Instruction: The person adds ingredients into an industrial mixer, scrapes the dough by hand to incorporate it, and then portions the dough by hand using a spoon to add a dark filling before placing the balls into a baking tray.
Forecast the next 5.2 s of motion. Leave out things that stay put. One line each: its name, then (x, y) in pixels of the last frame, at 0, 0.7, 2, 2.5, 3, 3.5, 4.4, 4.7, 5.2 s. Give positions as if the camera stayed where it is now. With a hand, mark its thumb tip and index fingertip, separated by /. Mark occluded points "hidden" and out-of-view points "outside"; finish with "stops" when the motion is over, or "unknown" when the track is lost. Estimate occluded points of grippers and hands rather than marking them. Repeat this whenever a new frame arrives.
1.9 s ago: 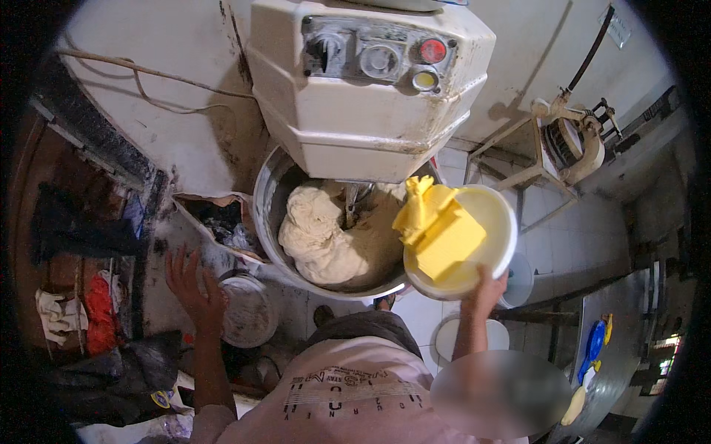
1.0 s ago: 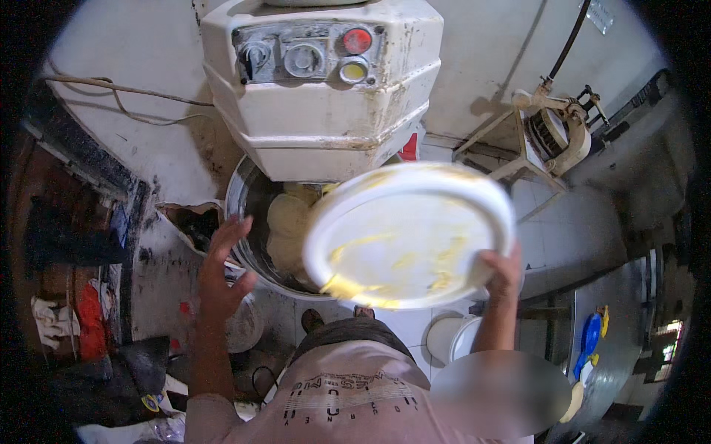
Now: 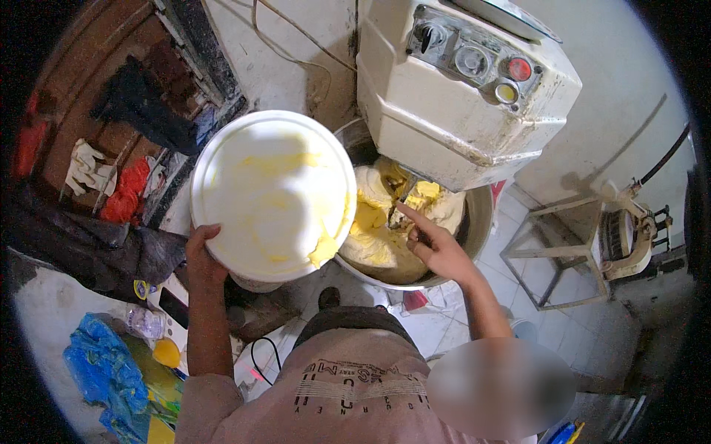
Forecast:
white round plastic lid: (273, 195) (262, 164) (290, 197) (265, 176) (331, 175) (270, 164) (214, 204) (227, 197) (247, 189)
left hand: (212, 228)/(216, 203) (239, 246)/(213, 191) (223, 229)/(227, 207) (243, 216)/(225, 198) (304, 248)/(298, 216) (282, 228)/(265, 211) (189, 254)/(175, 238) (197, 244)/(180, 226) (227, 238)/(210, 224)
right hand: (414, 246)/(402, 208) (340, 240)/(336, 188) (395, 212)/(376, 173) (353, 259)/(339, 219) (333, 194)/(324, 180) (319, 228)/(313, 229) (370, 218)/(390, 209) (399, 208)/(396, 205) (349, 237)/(334, 194)

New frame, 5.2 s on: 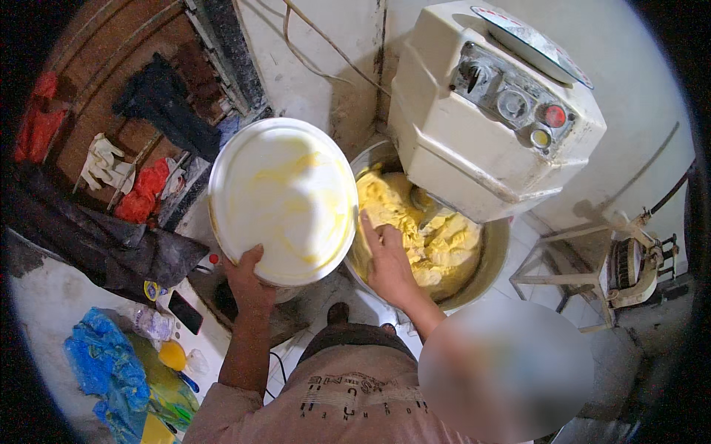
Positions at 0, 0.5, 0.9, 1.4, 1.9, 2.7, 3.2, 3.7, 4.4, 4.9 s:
white round plastic lid: (283, 202) (317, 209) (316, 222) (319, 222) (320, 226) (334, 241) (266, 177) (265, 197) (280, 195) (300, 209)
left hand: (261, 251)/(242, 233) (302, 265)/(280, 237) (302, 282)/(287, 250) (299, 277)/(279, 245) (301, 272)/(288, 249) (311, 275)/(306, 242) (254, 239)/(237, 217) (246, 271)/(238, 242) (281, 271)/(267, 246) (303, 282)/(295, 263)
right hand: (380, 256)/(369, 213) (347, 252)/(339, 217) (361, 225)/(361, 189) (375, 218)/(375, 184) (337, 242)/(330, 210) (346, 213)/(330, 186) (351, 234)/(368, 198) (375, 194)/(368, 157) (353, 248)/(342, 221) (354, 232)/(350, 205)

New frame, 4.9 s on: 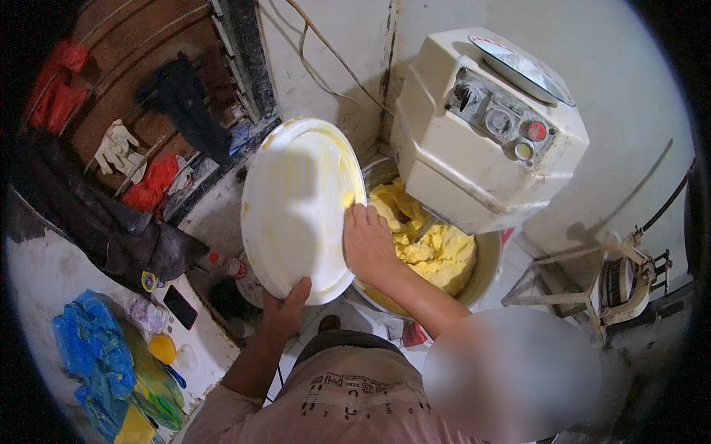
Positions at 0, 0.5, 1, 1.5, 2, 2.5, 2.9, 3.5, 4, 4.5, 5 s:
white round plastic lid: (303, 211) (315, 226) (318, 237) (314, 223) (284, 206) (304, 208) (275, 199) (309, 241) (303, 249) (288, 247) (269, 247)
left hand: (302, 278)/(295, 261) (311, 291)/(303, 269) (308, 286)/(304, 269) (312, 293)/(305, 268) (295, 271)/(285, 255) (305, 283)/(297, 263) (287, 281)/(269, 259) (292, 317)/(287, 285) (269, 293)/(262, 266) (243, 283)/(241, 261) (226, 282)/(228, 267)
right hand: (351, 236)/(350, 211) (359, 221)/(359, 204) (328, 232)/(320, 212) (358, 216)/(359, 205) (348, 250)/(344, 232) (353, 226)/(353, 213) (355, 257)/(339, 219) (389, 199)/(363, 180) (428, 272)/(434, 270) (442, 255)/(443, 256) (405, 256)/(423, 236)

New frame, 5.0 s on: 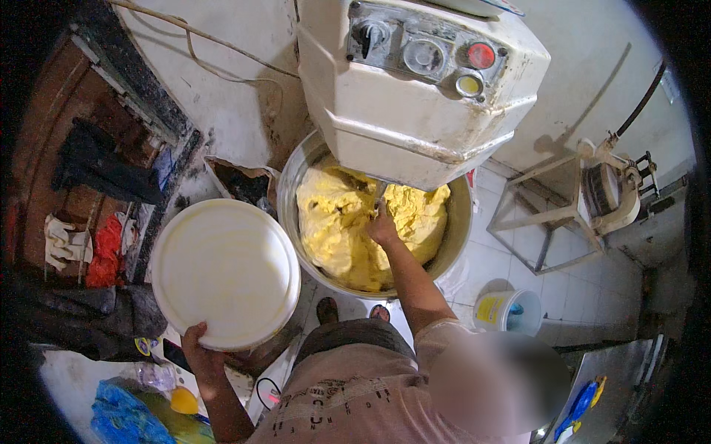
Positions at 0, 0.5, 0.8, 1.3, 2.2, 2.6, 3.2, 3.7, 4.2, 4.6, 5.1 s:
white round plastic lid: (226, 274) (218, 276) (220, 269) (220, 257) hidden outside outside hidden hidden hidden hidden
floral enamel plate: (472, 6) (472, 6) (472, 6) (472, 6) outside (546, 56) (490, 257) (449, 251) (436, 240) (423, 257) (385, 240)
left hand: (199, 330)/(197, 309) (195, 332)/(192, 311) (196, 323)/(196, 303) (198, 309)/(192, 287) unknown
right hand: (371, 224)/(384, 197) (401, 228)/(385, 205) (369, 214)/(385, 201) (432, 219)/(434, 216) outside/(513, 18) (603, 85)/(591, 77) (486, 287)/(500, 277) (447, 281)/(470, 268) (440, 265)/(461, 248) (440, 284)/(446, 266) (407, 265)/(391, 240)

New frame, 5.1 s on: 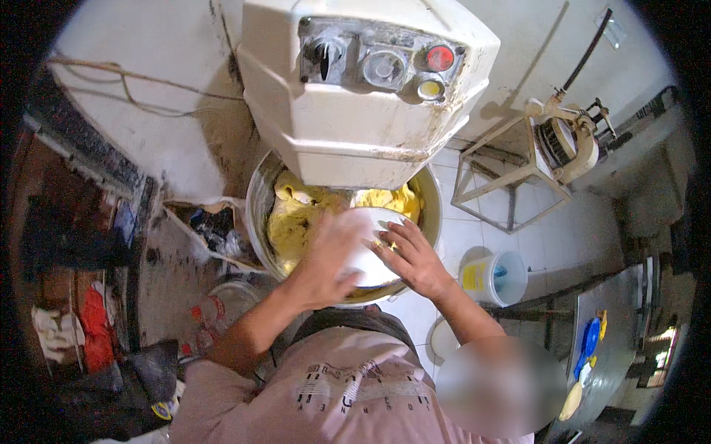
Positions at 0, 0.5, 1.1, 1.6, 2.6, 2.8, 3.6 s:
floral enamel plate: (370, 246) (453, 219) outside outside stops
left hand: (346, 273)/(337, 233) (291, 281)/(273, 258) (310, 315)/(293, 293) (265, 335)/(248, 316) (306, 336)/(297, 322) (304, 334)/(295, 319) (409, 330)/(410, 313)
right hand: (396, 265)/(376, 246) (494, 243)/(499, 215) outside (465, 167)/(452, 133) (368, 215)/(365, 193) (344, 226)/(354, 200) (524, 328)/(550, 325)

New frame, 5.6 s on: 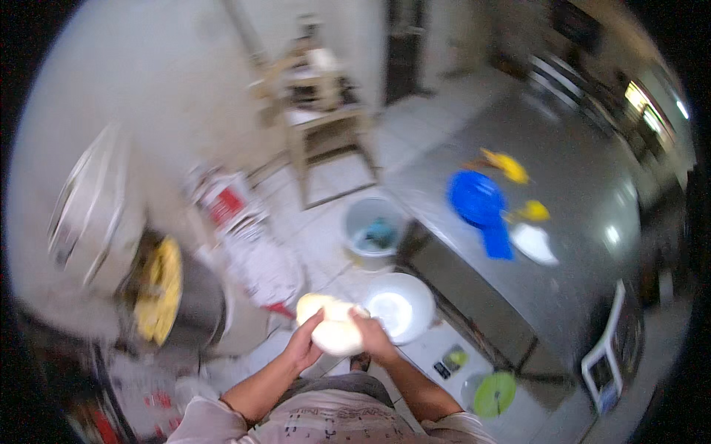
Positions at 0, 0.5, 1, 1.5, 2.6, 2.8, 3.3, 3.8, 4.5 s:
pale lump of dough: (333, 324) (147, 389) (115, 319) (151, 301) (136, 310) (142, 314) (143, 311) (155, 311) (156, 306)
left hand: (320, 310)/(335, 309) (184, 380)/(196, 380) (142, 398)/(148, 396) (181, 411)/(186, 411) (159, 408)/(162, 406) (162, 413)/(165, 412) (170, 412)/(172, 411) (170, 418)/(173, 418) (163, 407)/(166, 407)
right hand: (349, 315)/(345, 325) (189, 381)/(194, 363) (152, 307)/(162, 308) (179, 303)/(185, 297) (171, 309)/(170, 304) (176, 315)/(178, 312) (177, 306)/(182, 299) (182, 306)/(189, 299) (184, 303)/(188, 298)

